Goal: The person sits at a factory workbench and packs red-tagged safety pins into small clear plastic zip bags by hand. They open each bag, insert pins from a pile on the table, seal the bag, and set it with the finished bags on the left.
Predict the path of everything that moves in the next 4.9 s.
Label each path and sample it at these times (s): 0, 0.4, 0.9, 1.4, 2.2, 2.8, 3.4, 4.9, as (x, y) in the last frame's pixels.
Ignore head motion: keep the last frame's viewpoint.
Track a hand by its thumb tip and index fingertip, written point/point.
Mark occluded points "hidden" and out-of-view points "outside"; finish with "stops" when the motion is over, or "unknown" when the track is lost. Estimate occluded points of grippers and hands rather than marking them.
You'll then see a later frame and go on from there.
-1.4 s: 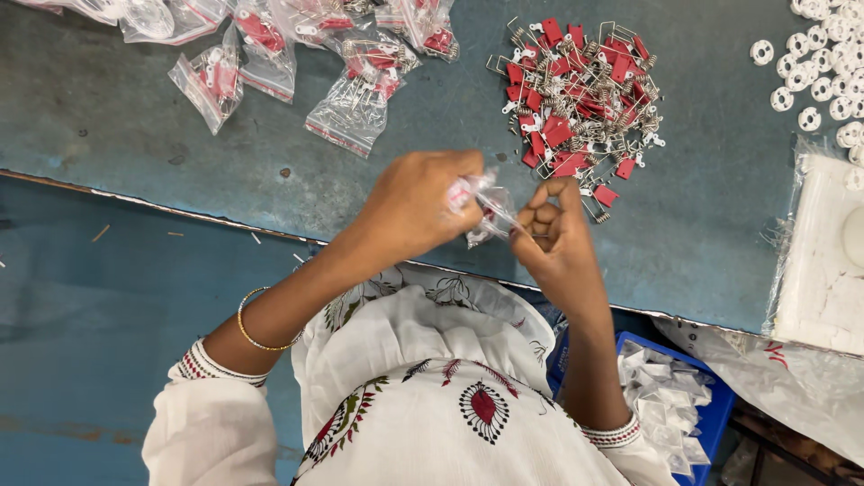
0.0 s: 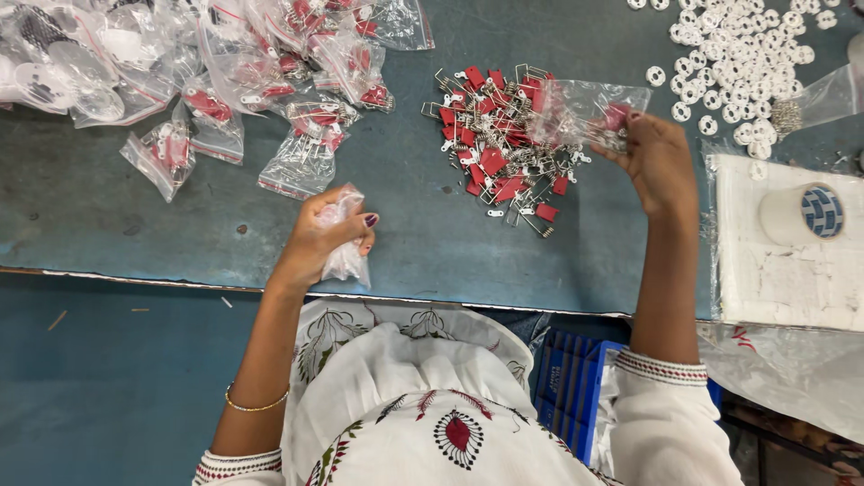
bunch of crumpled empty plastic bags: (346, 236) (350, 237) (357, 241) (281, 234) (258, 246) (337, 250) (390, 264) (346, 160)
small clear zip bag: (589, 113) (596, 101) (580, 60) hidden hidden hidden hidden hidden
small clear zip bag: (301, 161) (301, 161) (301, 161) (301, 161) (367, 199) (403, 240) (408, 226) (516, 134)
left hand: (371, 221)/(356, 218) (377, 223)/(360, 224) (385, 222)/(389, 187) (268, 200)/(272, 185) (257, 207)/(261, 168) (375, 236)/(386, 231) (419, 245)/(427, 252) (362, 137)/(359, 143)
right hand: (636, 117)/(613, 118) (634, 84)/(617, 92) (609, 97)/(593, 70) (362, 230)/(324, 221) (389, 154)/(377, 153) (409, 219)/(403, 220) (428, 233)/(424, 245) (552, 151)/(541, 136)

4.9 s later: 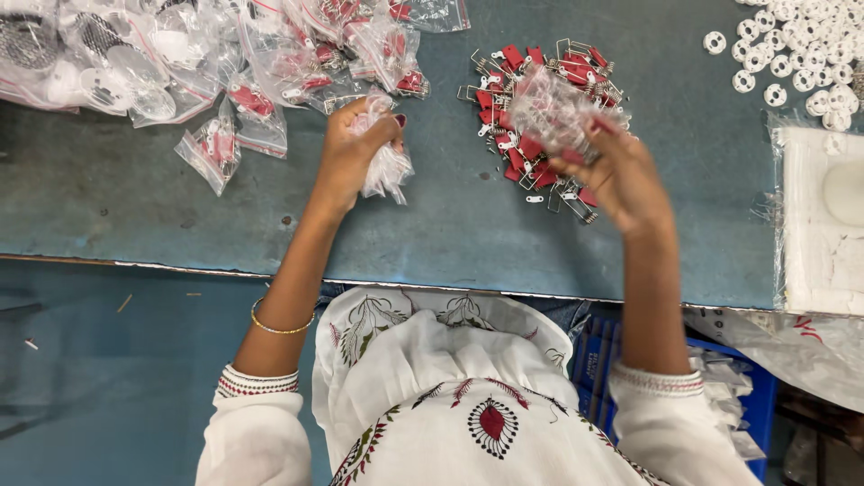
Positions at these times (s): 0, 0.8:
small clear zip bag: (556, 115) (582, 68)
right hand: (595, 131)/(583, 115) (619, 39)/(630, 57)

